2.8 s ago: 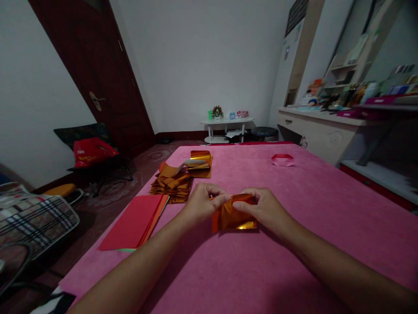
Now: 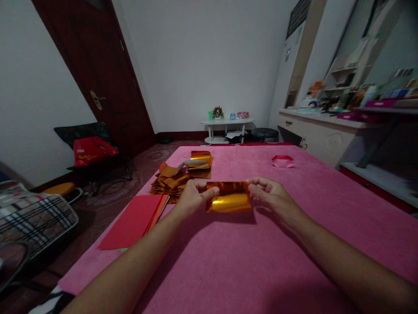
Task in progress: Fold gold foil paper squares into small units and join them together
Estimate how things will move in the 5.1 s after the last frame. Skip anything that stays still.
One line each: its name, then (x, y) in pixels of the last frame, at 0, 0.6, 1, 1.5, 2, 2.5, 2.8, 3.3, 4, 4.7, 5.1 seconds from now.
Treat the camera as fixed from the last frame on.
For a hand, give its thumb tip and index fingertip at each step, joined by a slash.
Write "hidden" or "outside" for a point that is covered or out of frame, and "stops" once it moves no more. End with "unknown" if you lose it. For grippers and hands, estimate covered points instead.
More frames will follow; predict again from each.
gold foil paper square: (229, 196) (235, 202) (237, 201) (237, 205) (239, 210) (240, 213) (241, 212) (242, 205) (245, 202) (243, 203) (242, 204)
left hand: (221, 189)/(214, 199) (228, 196)/(227, 199) (226, 192)/(227, 188) (227, 195)/(231, 193) (230, 197)/(231, 197) (230, 198)/(233, 199) (229, 197)/(233, 196) (231, 194)/(229, 194) (231, 196)/(229, 190) (226, 190)/(225, 191) (226, 190)/(220, 193)
right hand: (250, 187)/(247, 186) (246, 192)/(247, 197) (250, 191)/(250, 194) (248, 193)/(249, 198) (246, 195)/(246, 198) (249, 192)/(247, 196) (251, 191)/(249, 194) (253, 187)/(250, 189) (258, 187)/(255, 186) stops

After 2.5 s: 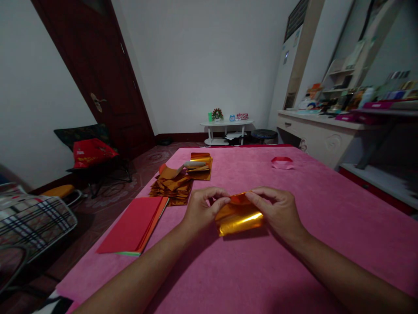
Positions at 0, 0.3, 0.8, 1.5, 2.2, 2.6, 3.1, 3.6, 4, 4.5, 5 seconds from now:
gold foil paper square: (239, 215) (240, 213) (241, 207) (244, 204) (242, 204) (240, 206) (243, 207) (240, 217) (242, 217) (245, 213) (241, 218)
left hand: (229, 200)/(232, 201) (228, 199)/(231, 198) (230, 195)/(228, 196) (230, 197)/(228, 191) (225, 192)/(224, 193) (225, 192)/(219, 195) (227, 195)/(219, 197) (220, 209)/(224, 208) (224, 210)/(229, 208) (230, 221)/(231, 219) (225, 214)/(235, 214)
right hand: (248, 194)/(246, 198) (250, 193)/(248, 196) (252, 189)/(249, 191) (256, 189)/(254, 188) (256, 190)/(254, 188) (254, 190)/(252, 189) (255, 189)/(252, 188) (248, 201)/(249, 208) (247, 204)/(248, 206) (230, 224)/(221, 196) (245, 229)/(243, 202)

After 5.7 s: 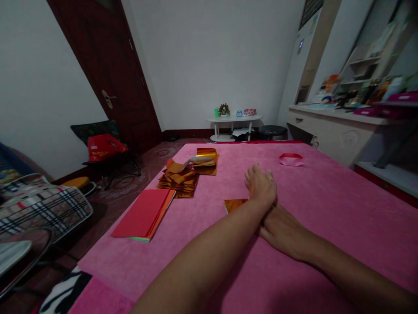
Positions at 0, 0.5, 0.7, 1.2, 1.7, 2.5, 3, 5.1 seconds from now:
gold foil paper square: (239, 207) (242, 210) (243, 211) (245, 212) (242, 210) (236, 179) (240, 194) (244, 201)
left hand: (269, 170)/(260, 163) (247, 169)/(245, 165) (245, 169)/(244, 166) (233, 172)/(234, 169) (224, 182)/(223, 177) (231, 182)/(231, 174) (236, 188)/(236, 187) unknown
right hand: (251, 220)/(244, 191) (250, 223)/(246, 190) (250, 223)/(245, 192) (249, 223)/(247, 197) (257, 219)/(245, 203) (249, 181)/(244, 184) (252, 178)/(242, 180) (251, 190)/(248, 188)

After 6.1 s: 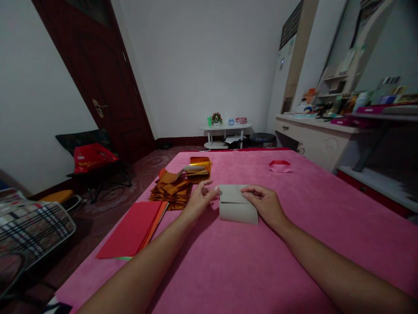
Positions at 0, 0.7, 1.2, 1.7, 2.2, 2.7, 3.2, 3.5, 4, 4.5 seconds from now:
gold foil paper square: (238, 203) (231, 206) (231, 208) (231, 202) (230, 202) (230, 201) (231, 199) (234, 195) (227, 190) (228, 189)
right hand: (244, 194)/(242, 192) (243, 205)/(237, 205) (247, 228)/(233, 205) (241, 204)/(235, 207) (242, 205)/(243, 200) (240, 206)/(240, 189) (238, 203)/(240, 187) (240, 201)/(241, 186) (240, 197)/(245, 187) (238, 199)/(236, 198)

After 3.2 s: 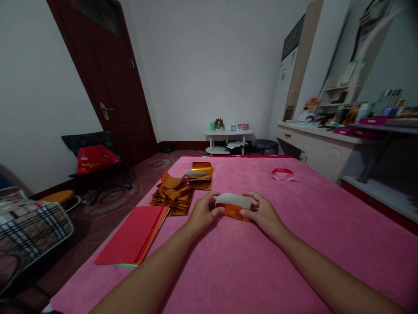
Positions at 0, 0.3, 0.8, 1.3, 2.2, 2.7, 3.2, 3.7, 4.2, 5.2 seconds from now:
gold foil paper square: (233, 206) (236, 202) (230, 197) (230, 196) (233, 196) stops
left hand: (225, 210)/(223, 196) (224, 206)/(223, 190) (222, 201)/(221, 201) (221, 200)/(221, 201) (224, 200)/(225, 209) (225, 203)/(227, 203) (222, 198)/(224, 205) (224, 202)/(222, 206) stops
right hand: (240, 211)/(242, 195) (242, 208)/(244, 193) (243, 205)/(247, 194) (240, 207)/(239, 206) (246, 200)/(240, 205) (244, 202)/(245, 210) (247, 200)/(245, 202) (247, 201)/(250, 205) stops

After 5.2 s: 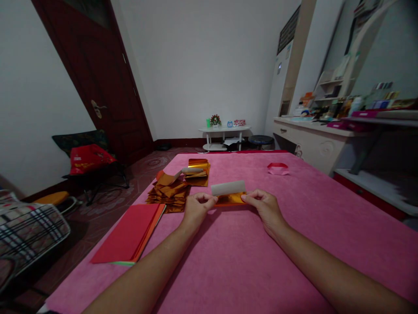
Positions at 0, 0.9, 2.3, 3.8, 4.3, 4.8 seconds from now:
gold foil paper square: (229, 194) (229, 194) (229, 194) (232, 204) stops
left hand: (219, 198)/(217, 202) (219, 199)/(216, 202) (219, 199)/(215, 204) (220, 209)/(229, 210) (228, 211)/(228, 206) (230, 211)/(229, 207)
right hand: (243, 195)/(246, 199) (242, 196)/(246, 199) (243, 196)/(247, 200) (244, 205)/(237, 204) (243, 204)/(238, 204) (229, 206)/(238, 202)

